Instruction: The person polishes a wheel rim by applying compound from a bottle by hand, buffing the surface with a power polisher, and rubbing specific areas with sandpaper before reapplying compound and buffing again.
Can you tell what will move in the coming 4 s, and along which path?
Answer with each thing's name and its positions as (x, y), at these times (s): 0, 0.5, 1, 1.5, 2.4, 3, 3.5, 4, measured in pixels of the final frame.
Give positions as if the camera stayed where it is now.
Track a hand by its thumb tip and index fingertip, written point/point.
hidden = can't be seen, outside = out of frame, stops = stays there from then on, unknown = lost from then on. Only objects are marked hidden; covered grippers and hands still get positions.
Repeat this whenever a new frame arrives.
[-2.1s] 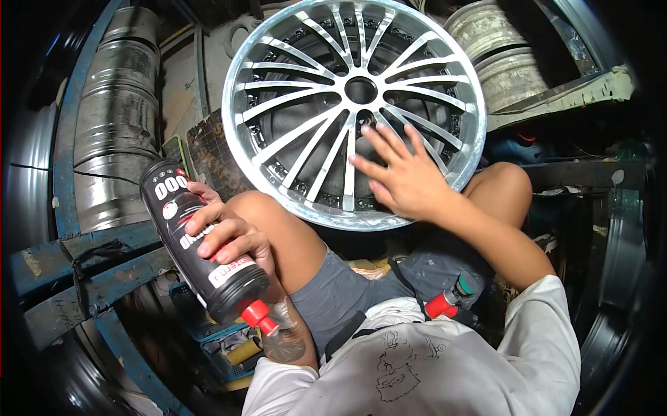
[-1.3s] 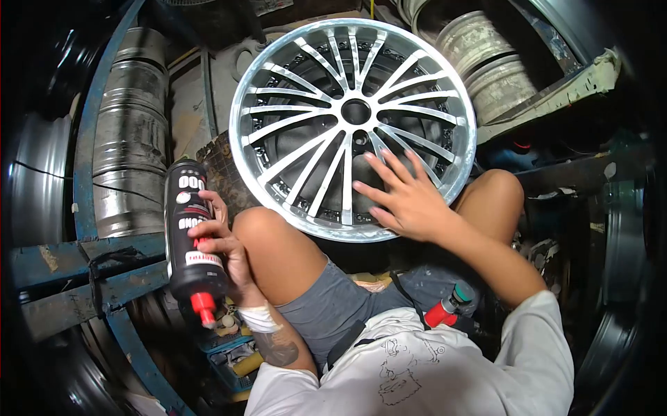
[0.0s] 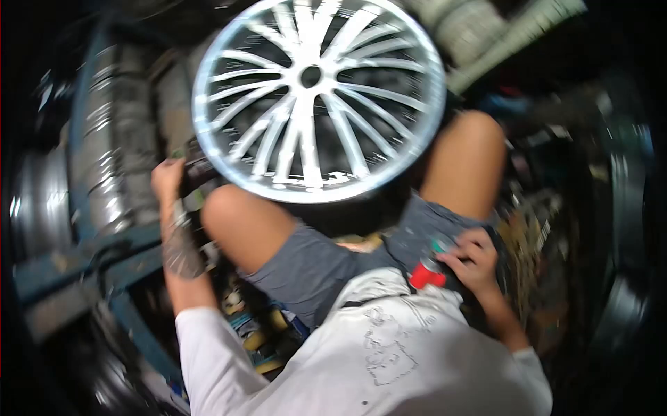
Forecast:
red power polisher with green pad: (428, 271) (424, 269) (410, 201) (332, 157) (297, 175) (298, 177) (299, 171) (297, 160)
left hand: (182, 159)/(176, 162) (183, 175)/(153, 167) (261, 284)/(268, 267) (342, 179)/(359, 155) (323, 181)/(344, 164) (324, 182)/(349, 168) (332, 185)/(348, 172) (333, 188)/(355, 159)
right hand: (441, 257)/(454, 249) (432, 291)/(442, 263) (442, 228)/(407, 209) (348, 185)/(347, 161) (322, 197)/(322, 177) (324, 199)/(320, 178) (318, 195)/(321, 174) (312, 182)/(323, 168)

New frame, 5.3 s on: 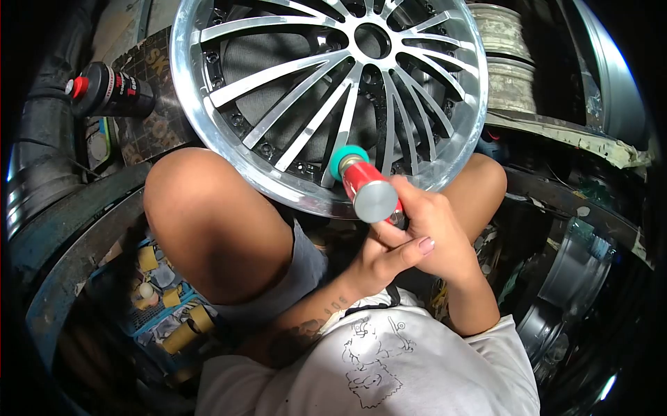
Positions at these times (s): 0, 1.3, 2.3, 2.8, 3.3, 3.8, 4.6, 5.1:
red power polisher with green pad: (365, 185) (357, 190) (374, 164) (369, 176) (371, 173) (371, 152) (393, 99) (393, 98)
left hand: (427, 247)/(422, 197) (427, 241)/(428, 220) (439, 255)/(416, 186) (436, 258)/(430, 214) (435, 252)/(436, 212) (440, 239)/(425, 181) (456, 193)/(415, 131) (463, 197)/(424, 133)
right hand: (380, 219)/(383, 190) (374, 222)/(376, 187) (377, 198)/(389, 184) (379, 212)/(380, 180) (382, 210)/(384, 175) (386, 187)/(386, 159) (394, 127)/(395, 113) (398, 126)/(395, 109)

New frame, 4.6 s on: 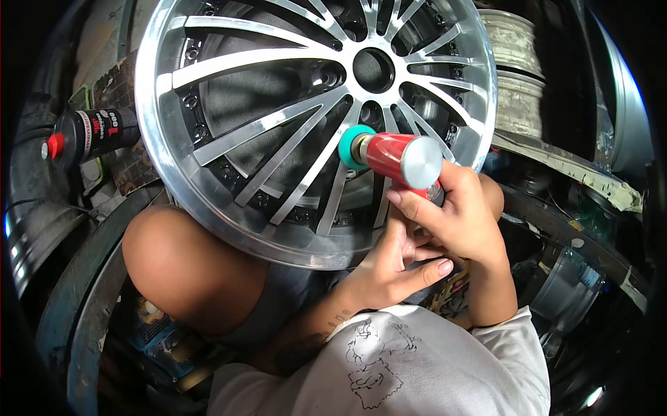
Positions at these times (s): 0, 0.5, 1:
red power polisher with green pad: (394, 156) (393, 155) (399, 142)
right hand: (392, 198)/(394, 175) (397, 198)/(395, 170) (398, 183)/(401, 160)

